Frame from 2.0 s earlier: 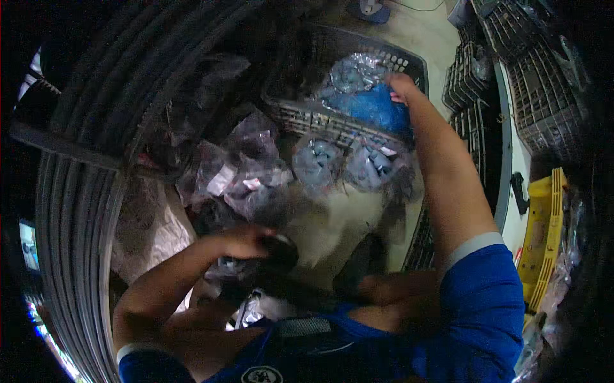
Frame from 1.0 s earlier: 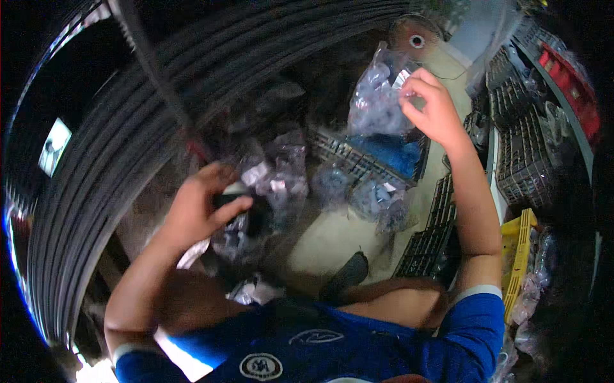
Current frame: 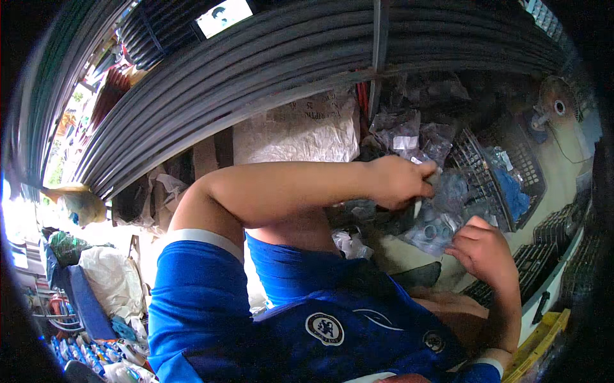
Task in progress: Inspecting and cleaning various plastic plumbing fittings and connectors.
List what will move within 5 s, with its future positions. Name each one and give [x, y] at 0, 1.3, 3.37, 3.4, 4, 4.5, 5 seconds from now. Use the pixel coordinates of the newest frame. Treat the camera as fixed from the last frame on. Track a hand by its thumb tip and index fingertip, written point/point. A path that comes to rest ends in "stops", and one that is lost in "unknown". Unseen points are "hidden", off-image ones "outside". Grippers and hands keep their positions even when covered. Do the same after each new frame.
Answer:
clear plastic bag with white label: [443, 215] [445, 202] [409, 249] [410, 248] [395, 262] [426, 250] [448, 207]
black cloth rag: [393, 215] [405, 201] [391, 170] [390, 171] [380, 193] [364, 196] [400, 187]
bunch of blue-grey pipe elbows: [434, 233] hidden [406, 252] [406, 253] hidden hidden [403, 252]
left hand: [404, 202]/[424, 200] [415, 183]/[431, 181] [389, 143]/[405, 124] [391, 143]/[407, 125] [416, 179]/[433, 169] [395, 189]/[406, 177] [419, 190]/[443, 172]
right hand: [450, 252]/[459, 247] [477, 221]/[481, 213] [412, 242]/[417, 241] [416, 241]/[421, 239] [404, 252]/[397, 254] [440, 246]/[431, 239] [487, 205]/[485, 190]

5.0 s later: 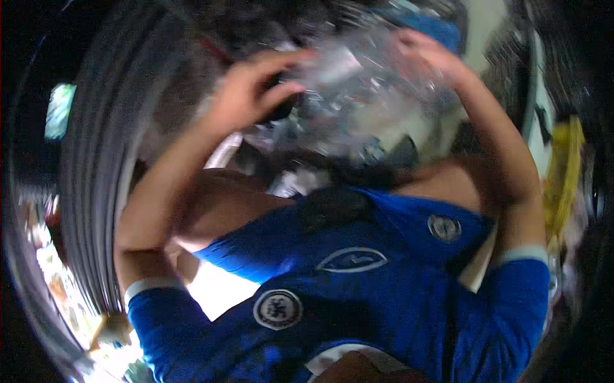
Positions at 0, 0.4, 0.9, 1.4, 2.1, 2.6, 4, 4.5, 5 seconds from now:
clear plastic bag with white label: [363, 81] [312, 105] [320, 103] [372, 95] [366, 97] [372, 91] [376, 99] [386, 104] [376, 108]
black cloth rag: [273, 103] [264, 142] [281, 137] [253, 126] [247, 130] [252, 137] [270, 139] [276, 137] [267, 130]
left hand: [298, 90]/[307, 54] [286, 97]/[295, 83] [297, 95]/[284, 85] [279, 92]/[269, 83] [272, 94]/[266, 80] [279, 105]/[272, 90] [288, 110]/[285, 92] [295, 110]/[294, 102] [318, 103]/[323, 86]
right hand: [403, 51]/[392, 39] [357, 98]/[351, 84] [353, 147]/[347, 131] [392, 99]/[388, 84] [368, 93]/[360, 83] [367, 99]/[363, 77] [372, 107]/[370, 96] [382, 113]/[381, 102] [357, 113]/[361, 109]

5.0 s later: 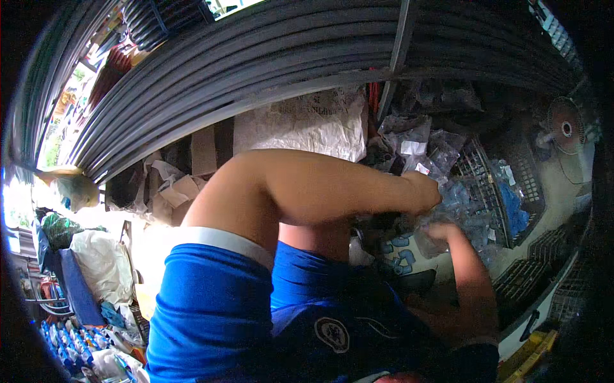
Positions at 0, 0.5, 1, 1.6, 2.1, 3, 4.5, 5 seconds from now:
clear plastic bag with white label: [432, 236] [455, 223] [438, 241] [455, 215] [477, 250] [465, 263] [451, 239] [456, 241]
black cloth rag: [375, 200] [375, 191] [375, 181] [374, 169] [372, 159] [373, 173] [371, 180] [369, 179]
left hand: [416, 210]/[426, 200] [436, 178]/[438, 162] [420, 159]/[426, 160] [424, 118]/[430, 112] [407, 135]/[408, 129] [401, 157]/[407, 143] [398, 171]/[405, 157] [396, 168]/[404, 157]
right hand: [418, 229]/[421, 227] [512, 212]/[466, 195] [511, 241]/[457, 209] [539, 240]/[487, 241] [495, 254]/[496, 250] [472, 255]/[471, 253] [455, 236]/[458, 223] [464, 216]/[469, 207]

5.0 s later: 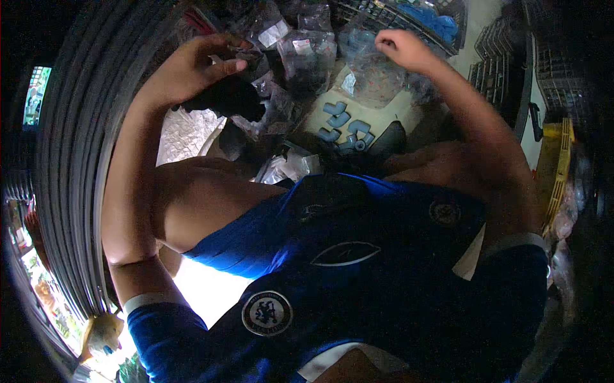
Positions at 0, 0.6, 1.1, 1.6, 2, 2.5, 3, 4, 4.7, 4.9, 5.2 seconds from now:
clear plastic bag with white label: [372, 79] [366, 56] [366, 56] [366, 56] [366, 56] [366, 56] [368, 70] [374, 80] stops
black cloth rag: [228, 99] [238, 94] [252, 89] [256, 91] [253, 89] [254, 89] [254, 90] [262, 88] [265, 65] [273, 60] [292, 48]
blue-grey plastic elbow fitting: [335, 108] [335, 108] [335, 108] [335, 108] [335, 108] [335, 108] [335, 108] [335, 108] [335, 113] [332, 106] [389, 43]
left hand: [242, 66]/[246, 49] [261, 66]/[266, 52] [269, 70]/[275, 54] [274, 70]/[277, 57] [274, 71]/[280, 56] [272, 62]/[275, 46] [272, 64]/[276, 49] [260, 76]/[276, 53] [247, 60]/[270, 35] [254, 47]/[273, 20] [268, 9]/[273, 3]
right hand: [378, 54]/[377, 42] [372, 36]/[381, 37] [381, 42]/[380, 37] [377, 38]/[369, 30] [374, 25]/[377, 19] [372, 101]/[364, 78] [371, 68]/[371, 63] [340, 110]/[338, 105] [336, 121]/[331, 109] [335, 118]/[331, 104] [395, 36]/[378, 26]

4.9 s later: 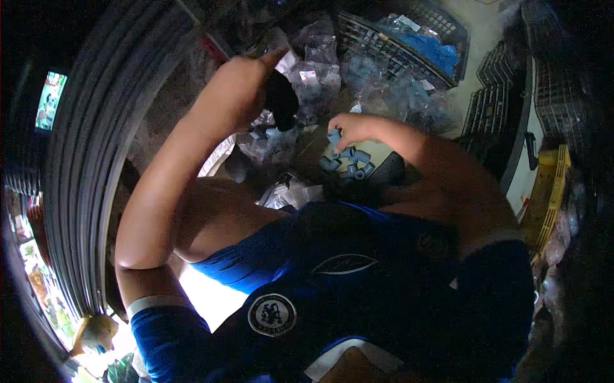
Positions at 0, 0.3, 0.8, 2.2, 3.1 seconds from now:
black cloth rag: [279, 99] [297, 91] [355, 94] [346, 157] [354, 131]
blue-grey plastic elbow fitting: [334, 137] [401, 96] [422, 94] [379, 136] hidden
left hand: [262, 86]/[280, 59] [276, 54]/[281, 46] [323, 62]/[354, 52] [342, 123]/[353, 99] [363, 131]/[371, 74]
right hand: [336, 150]/[333, 135] [391, 83]/[377, 71] [421, 87]/[406, 60] [366, 135]/[377, 92] [364, 139]/[365, 99]

